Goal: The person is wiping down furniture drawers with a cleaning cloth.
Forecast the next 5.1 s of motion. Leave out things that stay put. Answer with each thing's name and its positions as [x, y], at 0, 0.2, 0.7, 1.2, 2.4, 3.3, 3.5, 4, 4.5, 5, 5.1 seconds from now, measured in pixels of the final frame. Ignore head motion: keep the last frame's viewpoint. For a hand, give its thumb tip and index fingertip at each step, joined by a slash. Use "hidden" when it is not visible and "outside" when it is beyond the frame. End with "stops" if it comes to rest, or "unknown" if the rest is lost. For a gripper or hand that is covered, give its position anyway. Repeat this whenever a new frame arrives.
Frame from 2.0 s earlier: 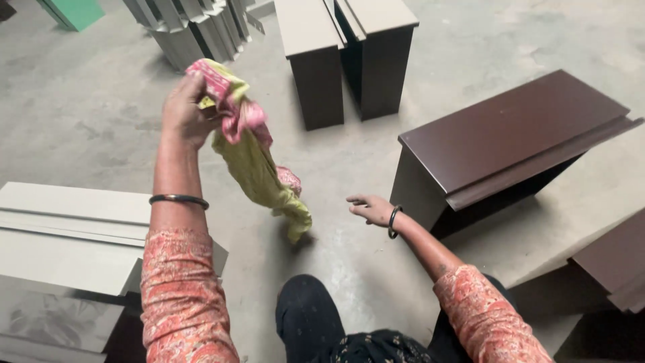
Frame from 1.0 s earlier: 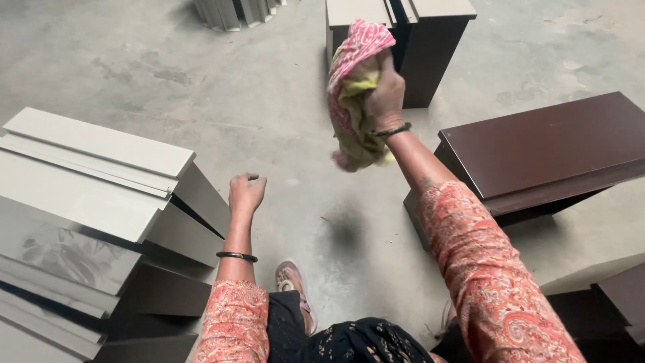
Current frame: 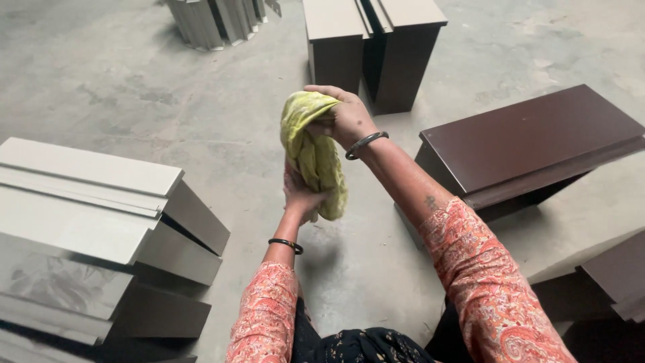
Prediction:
yellow and pink cleaning cloth: [314, 151] [316, 138] [355, 174] [434, 155] [555, 150] [427, 151] [428, 159] [546, 142] [594, 116] [481, 148] [453, 160]
left hand: [333, 193]/[298, 163] [299, 167]/[289, 157] [337, 157]/[344, 148] [369, 212]/[373, 185] [336, 236]/[338, 219] [342, 233]/[342, 218] [338, 230]/[339, 216] [343, 228]/[344, 214] [342, 215]/[342, 203] [330, 214]/[332, 200] [327, 219]/[329, 205]
right hand: [323, 107]/[307, 93] [368, 133]/[355, 115] [400, 174]/[378, 182] [443, 146]/[446, 130] [548, 150]/[558, 135] [421, 165]/[422, 137] [425, 173]/[415, 148] [532, 137]/[550, 120] [582, 114]/[620, 103] [466, 146]/[510, 136] [437, 158]/[479, 146]

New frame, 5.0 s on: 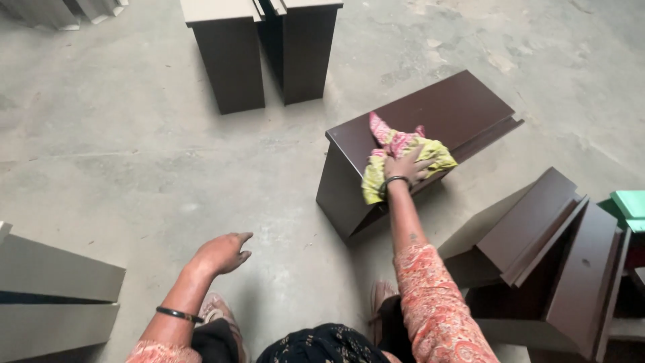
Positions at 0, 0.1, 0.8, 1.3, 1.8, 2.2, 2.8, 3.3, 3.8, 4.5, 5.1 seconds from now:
yellow and pink cleaning cloth: [401, 156] [376, 173] [415, 150] [442, 179] [303, 290] [307, 294] [345, 211] [368, 183] [393, 189] [333, 245] [345, 262]
dark brown metal drawer: [413, 151] [413, 151] [413, 151] [413, 151] [413, 151] [413, 151] [424, 158] [444, 141] [475, 130] [471, 145] [471, 145]
left hand: [247, 253]/[249, 234] [244, 259]/[246, 240] [237, 268]/[236, 247] [239, 268]/[241, 249] [245, 268]/[246, 246] [226, 275]/[227, 253] [264, 262]/[265, 242] [262, 262]/[265, 243] [247, 263]/[248, 244] [254, 257]/[255, 240] [251, 230]/[265, 200]
right hand: [387, 154]/[426, 142] [360, 171]/[399, 157] [415, 157]/[439, 120] [434, 178]/[453, 168] [309, 289]/[319, 255] [310, 303]/[288, 280] [343, 230]/[336, 216] [367, 195]/[368, 192] [377, 202]/[381, 194] [338, 268]/[331, 258] [355, 271]/[346, 254]

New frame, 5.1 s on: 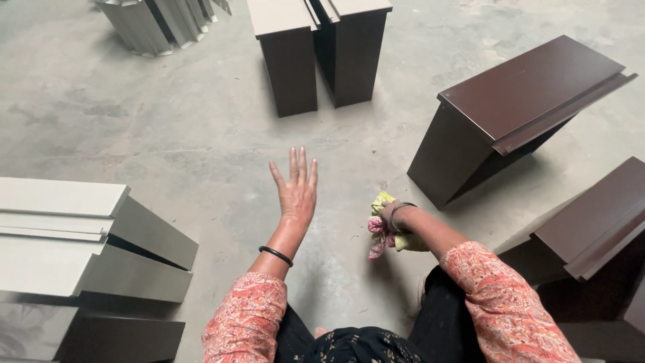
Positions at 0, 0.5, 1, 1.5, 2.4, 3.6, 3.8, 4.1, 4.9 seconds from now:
yellow and pink cleaning cloth: [385, 226] [378, 191] [326, 140] [319, 142] [331, 147] [344, 142] [335, 139] [316, 116] [297, 108]
left hand: [302, 185]/[314, 160] [323, 181]/[319, 146] [315, 174]/[309, 146] [304, 169]/[297, 143] [294, 158]/[276, 144] [329, 158]/[321, 144] [311, 128]/[301, 128] [283, 89]/[278, 91] [242, 61]/[241, 54]
right hand: [394, 233]/[386, 220] [378, 214]/[367, 189] [321, 171]/[315, 144] [327, 157]/[318, 129] [337, 140]/[334, 133] [358, 123]/[347, 119] [362, 124]/[353, 121] [348, 137]/[349, 126] [340, 68]/[340, 68]

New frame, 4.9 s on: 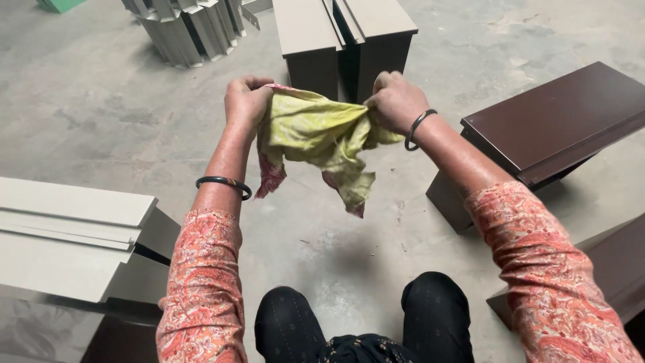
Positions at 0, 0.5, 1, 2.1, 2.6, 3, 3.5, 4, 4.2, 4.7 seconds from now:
yellow and pink cleaning cloth: [319, 136] [338, 115] [327, 82] [332, 133] [328, 121] [321, 117] [341, 138] [301, 97] [309, 134] [327, 154]
left hand: [268, 88]/[268, 81] [294, 68]/[245, 15] [278, 70]/[244, 15] [299, 65]/[309, 81] [246, 69]/[249, 69] [207, 64]/[215, 63] [209, 102]/[211, 95] [213, 96]/[177, 73] [218, 113]/[185, 90] [222, 98]/[195, 88]
right hand: [366, 100]/[365, 99] [380, 60]/[378, 58] [385, 52]/[382, 47] [341, 140]/[353, 120] [375, 69]/[384, 70] [392, 38]/[398, 45] [402, 68]/[411, 68] [416, 71]/[420, 73] [418, 66]/[423, 70] [405, 74]/[412, 75]

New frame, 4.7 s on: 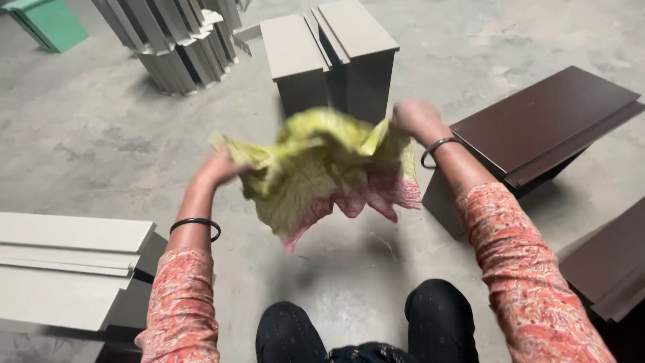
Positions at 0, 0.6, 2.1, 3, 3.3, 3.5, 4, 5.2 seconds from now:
yellow and pink cleaning cloth: [322, 171] [315, 153] [261, 138] [301, 182] [303, 170] [301, 182] [313, 182] [321, 195]
left hand: [216, 123]/[189, 115] [225, 138]/[193, 113] [79, 17]/[18, 5] [220, 148]/[219, 136] [216, 154]/[211, 137] [222, 147]/[218, 142] [334, 216]/[335, 211] [297, 185]/[321, 176]
right hand: [396, 89]/[402, 90] [392, 107]/[395, 105] [341, 111]/[331, 106] [372, 114]/[367, 108] [367, 102]/[359, 95] [368, 110]/[357, 103] [285, 108]/[275, 82] [354, 186]/[346, 180]

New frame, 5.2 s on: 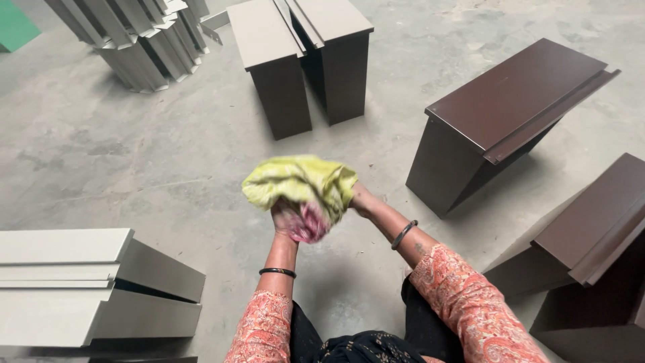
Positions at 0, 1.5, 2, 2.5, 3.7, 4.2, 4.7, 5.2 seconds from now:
yellow and pink cleaning cloth: [300, 192] [443, 126] [549, 97] [433, 147] [462, 141] [440, 130] [443, 115] [485, 311]
left hand: [275, 184]/[298, 172] [315, 277]/[313, 265] unknown
right hand: [333, 180]/[325, 174] [424, 133]/[422, 116] [538, 97]/[553, 81] [431, 154]/[414, 133] [460, 140]/[456, 122] [430, 125]/[430, 108] [434, 118]/[441, 106] [475, 308]/[470, 284]

